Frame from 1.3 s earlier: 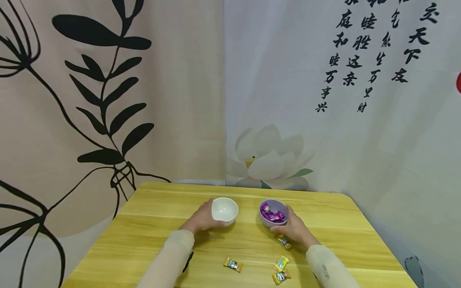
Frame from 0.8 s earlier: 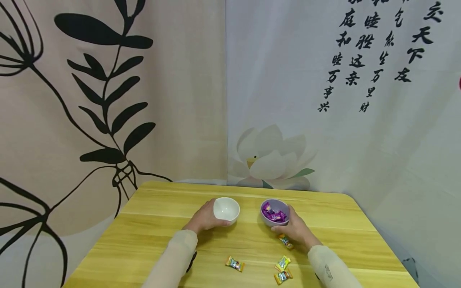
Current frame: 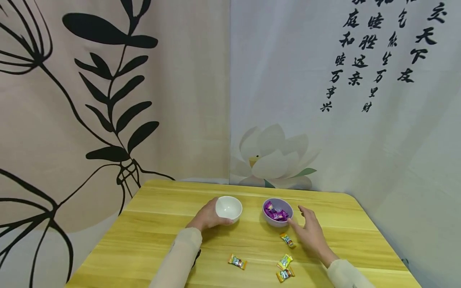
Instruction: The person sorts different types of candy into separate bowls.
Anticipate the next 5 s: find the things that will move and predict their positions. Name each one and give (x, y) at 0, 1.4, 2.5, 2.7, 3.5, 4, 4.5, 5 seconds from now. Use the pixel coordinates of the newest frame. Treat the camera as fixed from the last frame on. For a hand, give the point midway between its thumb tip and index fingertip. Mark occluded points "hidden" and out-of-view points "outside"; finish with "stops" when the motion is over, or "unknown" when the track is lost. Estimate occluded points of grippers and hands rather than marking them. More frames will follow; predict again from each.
orange-yellow wrapped candy: (287, 240) (288, 239) (254, 222) (247, 214) (234, 214) (226, 214) stops
right hand: (289, 212) (284, 241) (251, 223) (244, 216) (228, 201) (233, 207) (249, 223) (274, 240)

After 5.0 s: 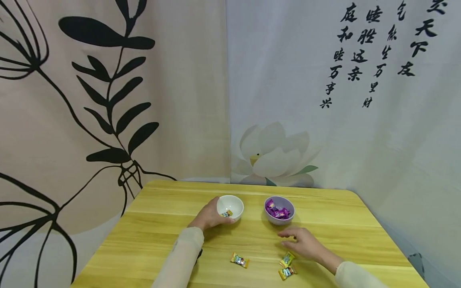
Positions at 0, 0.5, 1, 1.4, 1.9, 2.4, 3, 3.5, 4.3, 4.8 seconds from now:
bright yellow wrapped candy: (287, 259) (287, 259) (284, 257) (281, 253) (271, 245) (257, 227) (243, 208) (233, 212) (229, 215) (229, 215)
right hand: (275, 238) (283, 255) (279, 255) (278, 254) (268, 247) (253, 229) (240, 210) (232, 202) (240, 218) (260, 235)

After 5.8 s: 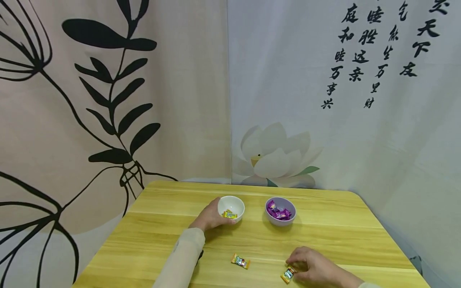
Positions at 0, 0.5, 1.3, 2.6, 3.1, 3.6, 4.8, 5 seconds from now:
orange-yellow wrapped candy: (289, 274) (287, 273) (278, 263) (247, 212) (238, 202) (232, 212) stops
right hand: (284, 270) (283, 272) (274, 263) (243, 214) (234, 203) (233, 202) (239, 244) (238, 254)

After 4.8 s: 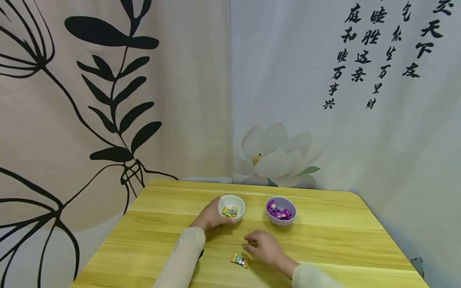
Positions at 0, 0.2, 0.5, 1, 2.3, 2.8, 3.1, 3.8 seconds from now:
orange-yellow wrapped candy: (240, 261) (240, 261) (240, 260) (240, 260) (244, 231) (244, 214) (242, 208) (234, 202)
right hand: (239, 243) (238, 253) (236, 263) (236, 263) (243, 232) (241, 215) (238, 208) (232, 201)

